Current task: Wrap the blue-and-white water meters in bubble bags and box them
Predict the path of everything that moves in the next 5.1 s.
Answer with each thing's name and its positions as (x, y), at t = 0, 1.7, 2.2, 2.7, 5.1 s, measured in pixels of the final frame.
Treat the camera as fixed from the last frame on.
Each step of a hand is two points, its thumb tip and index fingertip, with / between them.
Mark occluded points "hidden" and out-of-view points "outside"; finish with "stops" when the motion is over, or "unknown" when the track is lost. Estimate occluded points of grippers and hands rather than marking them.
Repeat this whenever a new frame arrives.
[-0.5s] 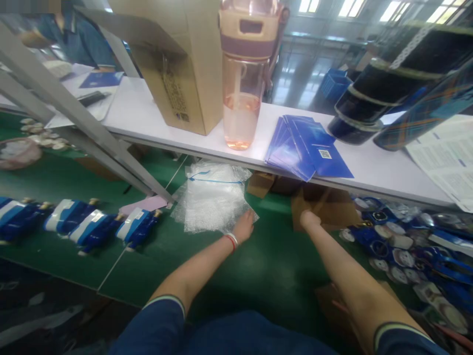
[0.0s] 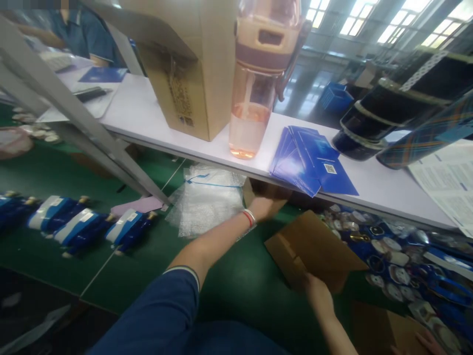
open brown cardboard box: (313, 251) (316, 287) stops
open brown cardboard box: (265, 198) (185, 268) (254, 263) (249, 252) (249, 252)
blue-and-white water meter: (130, 230) (130, 230) (131, 228) (145, 231) (171, 271)
blue-and-white water meter: (56, 214) (56, 214) (56, 214) (56, 214) (66, 212)
left hand: (272, 209)/(269, 210) (141, 316)/(173, 284) (93, 247)/(106, 235) (115, 238)/(119, 223) (56, 214)/(58, 208)

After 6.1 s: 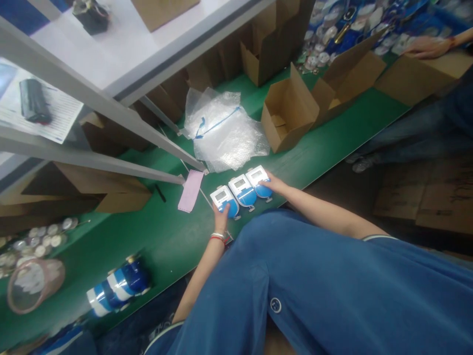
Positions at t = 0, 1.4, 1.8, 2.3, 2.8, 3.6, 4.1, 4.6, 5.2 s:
blue-and-white water meter: (259, 181) (275, 175) (275, 174) (275, 174) (275, 175) (275, 174) (271, 175) (268, 174) (281, 173)
blue-and-white water meter: (242, 190) (242, 190) (242, 190) (242, 190) (242, 190) (242, 190) (247, 187) (249, 187) (266, 183)
left hand: (230, 204)/(218, 198) (278, 174)/(284, 161) (279, 173)/(284, 160) (279, 173)/(285, 159) (278, 173)/(285, 159) (278, 174)/(285, 159) (268, 172)/(256, 159) (260, 190)/(252, 188) (273, 189)/(266, 185)
right hand: (259, 183)/(260, 169) (287, 178)/(289, 168) (288, 175)/(290, 167) (287, 175)/(290, 167) (287, 176)/(289, 168) (286, 178)/(289, 165) (293, 170)/(288, 167) (281, 175)/(275, 173) (292, 177)/(289, 170)

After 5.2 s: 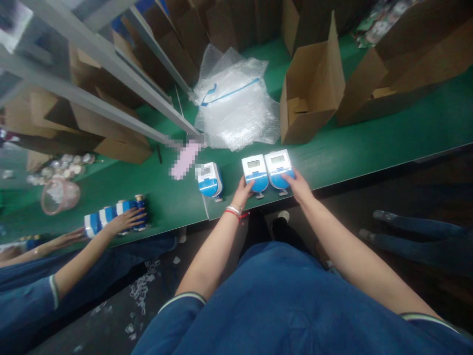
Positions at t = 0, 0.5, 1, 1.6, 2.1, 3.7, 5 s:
blue-and-white water meter: (255, 174) (255, 175) (255, 175) (255, 175) (257, 175) (257, 196) (263, 175)
blue-and-white water meter: (209, 179) (211, 180) (234, 178) stops
left hand: (256, 181)/(253, 175) (212, 182)/(208, 178) (239, 188)/(224, 177) (228, 176)/(230, 171) (265, 193)/(266, 178) (216, 190)/(211, 174) (302, 187)/(297, 164)
right hand: (284, 175)/(286, 166) (284, 176)/(285, 167) (283, 178)/(290, 165) (282, 164)/(281, 161) (311, 173)/(308, 158) (279, 338)/(281, 325) (334, 205)/(326, 197)

